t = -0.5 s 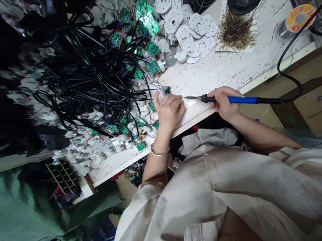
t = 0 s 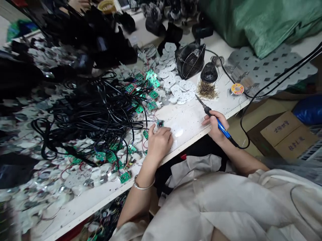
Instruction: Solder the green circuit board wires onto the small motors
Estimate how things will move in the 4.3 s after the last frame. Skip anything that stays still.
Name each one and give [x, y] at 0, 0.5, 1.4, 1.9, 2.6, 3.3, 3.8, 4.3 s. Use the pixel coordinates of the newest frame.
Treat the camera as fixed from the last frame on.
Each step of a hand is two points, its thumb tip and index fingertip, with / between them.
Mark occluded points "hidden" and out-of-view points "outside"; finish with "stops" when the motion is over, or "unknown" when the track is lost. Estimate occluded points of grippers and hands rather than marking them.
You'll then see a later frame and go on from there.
blue soldering iron: [215, 120] [225, 118] [233, 107] [232, 107] [216, 124] [205, 135] [203, 135] [210, 136]
left hand: [171, 134]/[173, 136] [181, 103]/[182, 105] [181, 101]/[182, 102] [177, 99]/[181, 99] [172, 128]/[174, 129] [173, 132]/[175, 133] stops
right hand: [212, 118]/[209, 113] [222, 111]/[219, 108] [229, 98]/[224, 97] [228, 98]/[224, 98] [212, 117]/[207, 117] [196, 131]/[192, 132] [194, 132]/[191, 134] [203, 130]/[198, 131]

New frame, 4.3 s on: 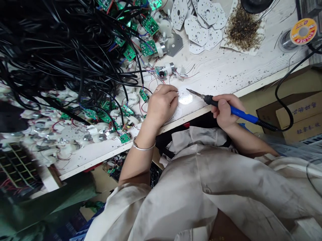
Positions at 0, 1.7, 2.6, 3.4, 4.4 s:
blue soldering iron: [226, 108] [229, 108] [240, 111] [215, 120] [207, 115]
left hand: [177, 96]/[179, 99] [166, 67]/[163, 76] [177, 93]/[178, 94] [172, 97]/[173, 98] [172, 99]/[174, 102]
right hand: [219, 99]/[211, 99] [220, 99]/[214, 98] [240, 105]/[228, 102] [206, 117]/[201, 114] [200, 110]/[194, 109]

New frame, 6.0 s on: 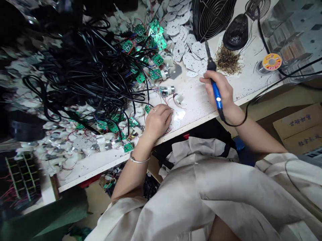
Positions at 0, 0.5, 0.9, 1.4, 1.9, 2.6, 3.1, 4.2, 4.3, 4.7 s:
blue soldering iron: [215, 87] [201, 107] [202, 108] [202, 108] [202, 110] [222, 107] [220, 107] [222, 106] [226, 106] [261, 97]
left hand: [171, 113]/[173, 113] [164, 117]/[165, 115] [169, 107]/[172, 105] [181, 94]/[183, 89] [184, 104]/[182, 107] [182, 106]/[183, 108] [182, 106]/[183, 108] stops
right hand: [207, 88]/[203, 74] [197, 107]/[191, 99] [197, 110]/[191, 102] [197, 109]/[191, 102] [195, 111]/[190, 105] [216, 98]/[205, 103] [214, 99]/[203, 103] [216, 97]/[206, 102] [221, 96]/[209, 100] [264, 85]/[248, 83]

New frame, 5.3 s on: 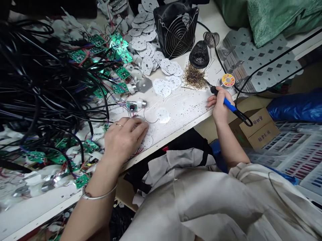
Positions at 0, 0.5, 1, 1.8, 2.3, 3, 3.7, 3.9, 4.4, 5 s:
blue soldering iron: [224, 100] [222, 100] [187, 120] [174, 124] [194, 124] [194, 120] [190, 119] [176, 119] [177, 125] [175, 128]
small motor with green circuit board: [135, 106] [135, 106] [135, 106] [135, 106] [135, 106] [135, 106] [135, 106] [142, 107] [133, 107] [122, 107]
white LED plate: [163, 115] [163, 115] [163, 115] [163, 117] [165, 117] [165, 117] [165, 117] [165, 117] [163, 121] [161, 122]
left hand: [146, 127]/[146, 125] [146, 127]/[146, 128] [137, 124]/[137, 121] [149, 121]/[151, 120] [157, 119]/[157, 121] [156, 120]/[158, 122] [158, 121]/[158, 122] [148, 114]/[148, 110] [149, 123]/[149, 123] [132, 112]/[131, 112]
right hand: [222, 89]/[215, 88] [221, 89]/[215, 87] [181, 117]/[177, 109] [169, 126]/[163, 118] [188, 117]/[181, 117] [188, 111]/[180, 117] [184, 116]/[180, 110] [171, 125]/[168, 114] [170, 127]/[166, 119] [169, 131]/[164, 124]

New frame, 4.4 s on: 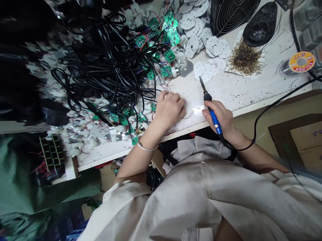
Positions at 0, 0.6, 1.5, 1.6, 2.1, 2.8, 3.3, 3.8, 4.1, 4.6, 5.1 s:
blue soldering iron: [211, 111] [209, 115] [208, 116] [207, 116] [206, 113] [203, 112] [203, 112] [202, 111] [203, 111] [205, 112] [218, 112]
small motor with green circuit board: [173, 87] [164, 86] [155, 58] [149, 59] hidden hidden hidden hidden hidden hidden hidden
white LED plate: [197, 105] [195, 106] [195, 106] [195, 106] [195, 106] [193, 104] [194, 104] [193, 104] [192, 104] [190, 102] [190, 102]
left hand: [183, 105]/[183, 106] [172, 92]/[171, 93] [156, 64]/[148, 62] [156, 69]/[148, 61] [158, 101]/[161, 99] [172, 96]/[173, 99] [180, 102]/[180, 106] [185, 106]/[184, 108] [185, 105]/[185, 108] [183, 103]/[183, 107] [182, 103]/[183, 107]
right hand: [204, 112]/[201, 103] [202, 116]/[199, 108] [201, 116]/[199, 108] [201, 116]/[200, 108] [199, 114]/[198, 104] [197, 112]/[195, 104] [195, 112]/[192, 104] [195, 113]/[192, 102] [195, 114]/[192, 103] [198, 114]/[195, 103] [209, 103]/[203, 107]

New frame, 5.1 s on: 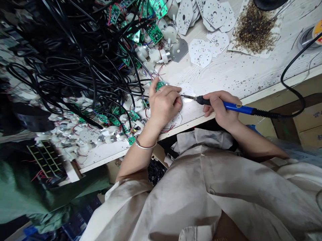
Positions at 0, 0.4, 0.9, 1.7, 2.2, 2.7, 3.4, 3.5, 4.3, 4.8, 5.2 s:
blue soldering iron: [221, 104] [220, 101] [225, 100] [198, 103] [199, 103] [201, 103] [222, 98] [222, 97] [225, 93] [230, 89] [225, 91]
right hand: [211, 95]/[203, 98] [209, 91]/[202, 95] [217, 90]/[207, 94] [189, 107]/[187, 93] [190, 106]/[187, 92] [193, 107]/[191, 94] [212, 86]/[206, 94] [212, 86]/[205, 93] [214, 81]/[205, 90] [223, 75]/[210, 88] [214, 78]/[207, 89]

